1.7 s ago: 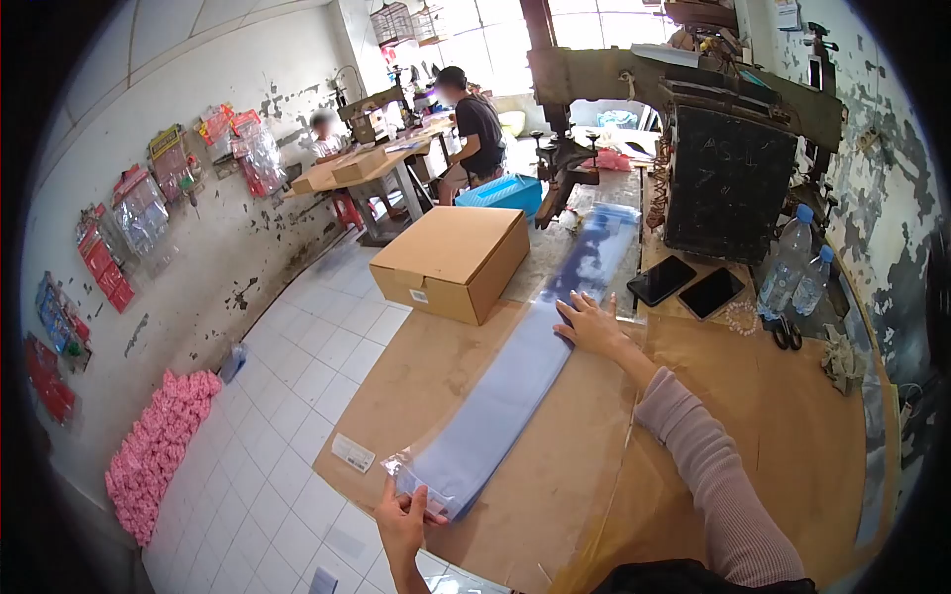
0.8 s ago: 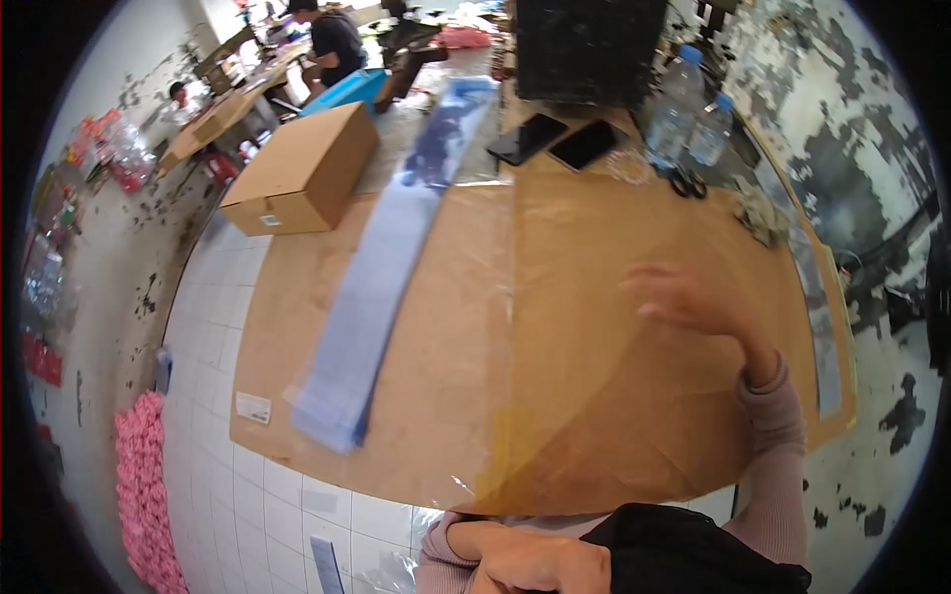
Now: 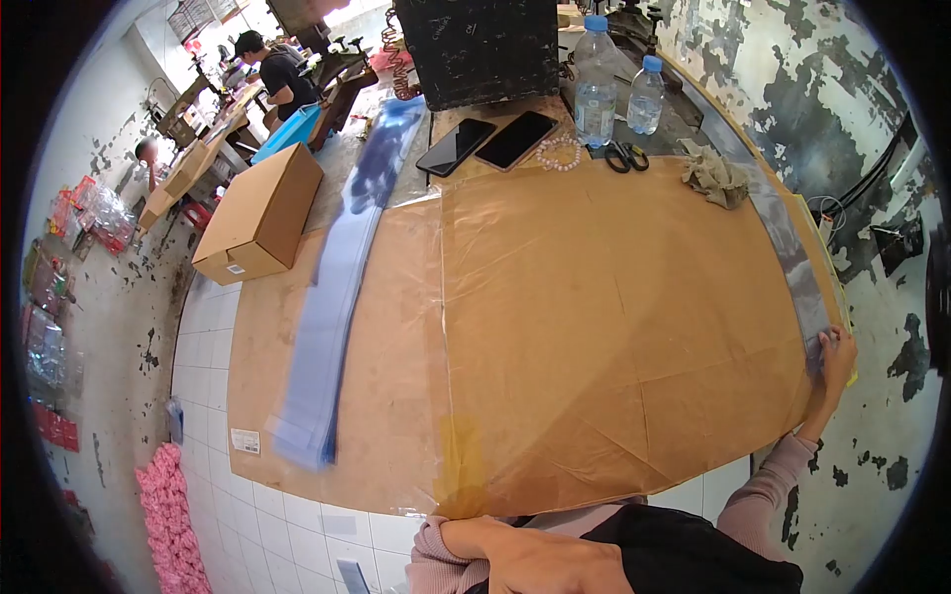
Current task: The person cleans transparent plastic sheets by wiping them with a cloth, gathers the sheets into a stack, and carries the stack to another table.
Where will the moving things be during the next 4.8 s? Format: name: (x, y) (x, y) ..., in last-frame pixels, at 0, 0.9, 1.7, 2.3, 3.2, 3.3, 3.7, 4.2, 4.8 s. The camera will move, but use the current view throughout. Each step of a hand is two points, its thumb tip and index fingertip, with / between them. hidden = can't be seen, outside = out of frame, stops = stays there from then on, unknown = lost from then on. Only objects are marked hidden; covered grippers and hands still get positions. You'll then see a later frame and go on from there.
crumpled beige cloth: (715, 177) (715, 177) (715, 177) (628, 180) (682, 239) (711, 214) (728, 199) (739, 183) (742, 197)
long transparent plastic sheet: (773, 215) (763, 223) (576, 333) (518, 381) (596, 334) (613, 317) (644, 304) (619, 327) (581, 301)
left hand: outside outside (375, 434)/(379, 432) (397, 444)/(406, 456) (370, 452)/(383, 467) (372, 455)/(382, 464) (350, 487)/(360, 498) (302, 514)/(307, 511) (303, 505)/(314, 510)
right hand: (828, 337)/(838, 327) (791, 353)/(781, 348) (651, 412)/(614, 387) (629, 187)/(637, 166) (696, 260)/(688, 231) (721, 234)/(715, 209) (735, 208)/(736, 191) (738, 193)/(736, 154) (737, 152)/(738, 129)

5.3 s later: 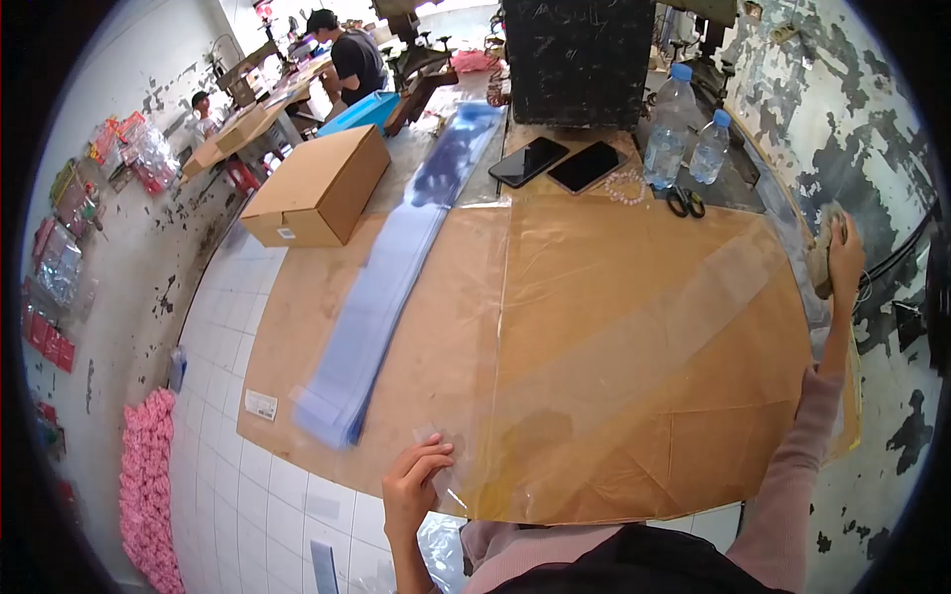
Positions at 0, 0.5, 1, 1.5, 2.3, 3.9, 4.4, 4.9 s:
crumpled beige cloth: (823, 252) (479, 423) (687, 277) (739, 252) (756, 258) stops
long transparent plastic sheet: (624, 349) (649, 333) (613, 368) (600, 382) (488, 420) (396, 244) hidden hidden
long transparent plastic sheet: hidden hidden hidden hidden hidden (790, 241) (807, 271) (817, 291)
left hand: (442, 463)/(445, 460) (474, 479)/(473, 465) (348, 493)/(362, 492) (305, 511)/(309, 500) (253, 570)/(231, 561) (303, 420)/(297, 412) unknown
right hand: (836, 219)/(841, 211) (476, 469)/(456, 434) (692, 285)/(687, 272) (741, 249)/(738, 242) (666, 293)/(652, 244) (425, 236)/(421, 204) unknown

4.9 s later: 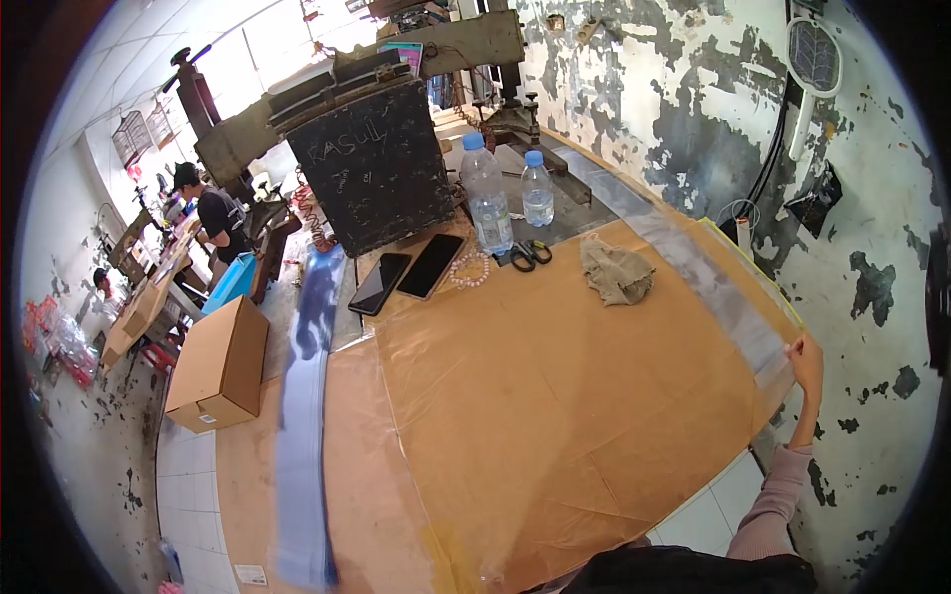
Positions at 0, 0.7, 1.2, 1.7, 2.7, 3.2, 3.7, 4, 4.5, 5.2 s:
crumpled beige cloth: (617, 272) (617, 272) (600, 271) (368, 565) (662, 275) (661, 276) (672, 305) (670, 316) (695, 231) (356, 551)
long transparent plastic sheet: (691, 260) (629, 380) (495, 495) (518, 473) (565, 437) (533, 461) (493, 509) (481, 503) (472, 447) (474, 422)
left hand: outside/(285, 593) (536, 529)/(482, 490) (365, 548)/(396, 532) (384, 570)/(380, 568) (347, 577)/(366, 584) outside outside/(338, 589) outside (347, 586)/(353, 586) (393, 571)/(339, 555)
right hand: (790, 344)/(795, 344) (573, 518)/(549, 477) (594, 274)/(598, 251) (404, 566)/(370, 549) (676, 283)/(676, 269) (669, 287)/(672, 268) (690, 324)/(657, 292) (687, 329)/(654, 301) (715, 237)/(696, 210) (384, 578)/(359, 548)

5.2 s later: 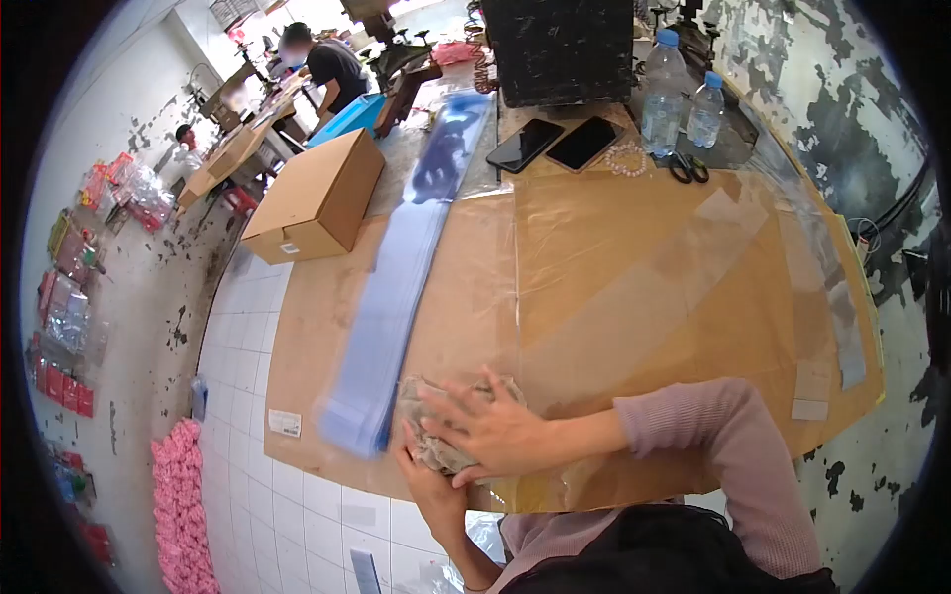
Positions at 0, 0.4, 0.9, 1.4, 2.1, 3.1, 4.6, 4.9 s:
crumpled beige cloth: (443, 423) (457, 415) (483, 432) (494, 444) (622, 300) (736, 218) stops
long transparent plastic sheet: (632, 304) (646, 304) (665, 296) (660, 297) (618, 352) (564, 438) (380, 270) (388, 263)
left hand: (458, 453)/(406, 422) (462, 446)/(419, 418) (494, 438)/(423, 403) (488, 461)/(479, 433) (375, 507)/(388, 506) outside/(273, 589) (298, 408)/(306, 412) (310, 411)/(312, 413)
right hand: (453, 461)/(439, 419) (467, 433)/(442, 415) (491, 456)/(461, 429) (503, 460)/(474, 419) (643, 321)/(621, 284) (684, 250)/(677, 225) (415, 223)/(415, 200) (418, 212)/(418, 189)

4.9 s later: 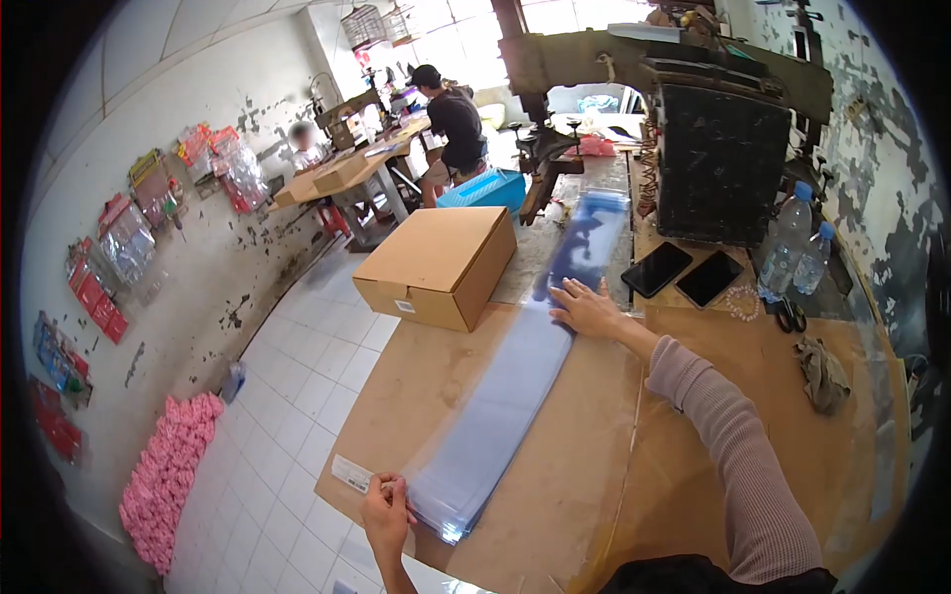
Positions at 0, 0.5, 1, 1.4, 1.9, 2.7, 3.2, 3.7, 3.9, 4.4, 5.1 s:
crumpled beige cloth: (822, 374) (825, 376) (841, 390) (841, 390) (813, 378) (728, 500) (850, 422) (878, 382) (878, 382) (863, 377) (568, 560)
long transparent plastic sheet: (523, 364) (551, 347) hidden hidden hidden hidden hidden hidden hidden hidden hidden
long transparent plastic sheet: (881, 407) (881, 407) (872, 411) (831, 493) (736, 536) (792, 479) (738, 504) (699, 501) (771, 509) (717, 445) (721, 472)
left hand: (399, 481)/(398, 482) (427, 555)/(417, 545) (697, 566)/(702, 540) (670, 558)/(650, 514) (616, 548)/(586, 502) (557, 546)/(555, 545) (382, 564)/(389, 557) (339, 560)/(344, 552) (307, 546)/(315, 537) (489, 579)/(498, 577) (540, 570)/(515, 543)
right hand: (553, 315)/(554, 290) (814, 427)/(831, 380) (837, 516)/(859, 496) (689, 581)/(684, 551) (810, 370)/(820, 347) (727, 513)/(730, 484) (858, 421)/(862, 397) (846, 430)/(837, 395) (833, 447)/(813, 423) (861, 376)/(866, 351) (586, 575)/(564, 558)

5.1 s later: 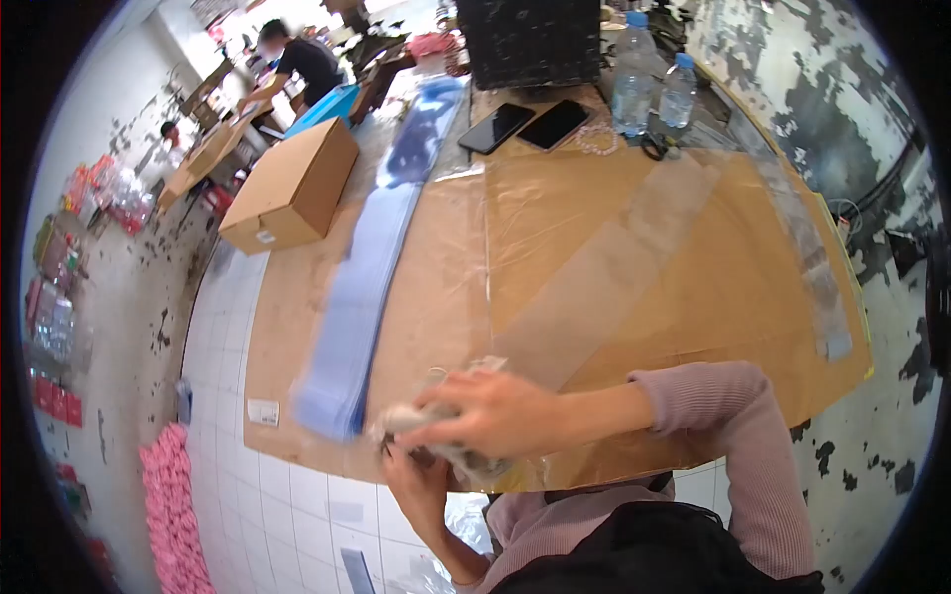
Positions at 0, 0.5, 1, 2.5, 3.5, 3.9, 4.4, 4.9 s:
crumpled beige cloth: (431, 426) (442, 392) (480, 377) (780, 204) stops
long transparent plastic sheet: (587, 297) (594, 288) (605, 277) (569, 392) (360, 235) (381, 253) (380, 249) (379, 238)
left hand: (440, 453)/(402, 428) (443, 450)/(407, 413) (446, 436)/(387, 421) (269, 532)/(261, 531) (260, 483)/(257, 475) (288, 420)/(272, 417) (300, 427)/(279, 421) unknown
right hand: (463, 443)/(426, 424) (456, 429)/(420, 403) (489, 433)/(457, 400) (750, 195)/(748, 185) (392, 27)/(390, 24) (380, 139)/(398, 123) (420, 194)/(420, 167) unknown

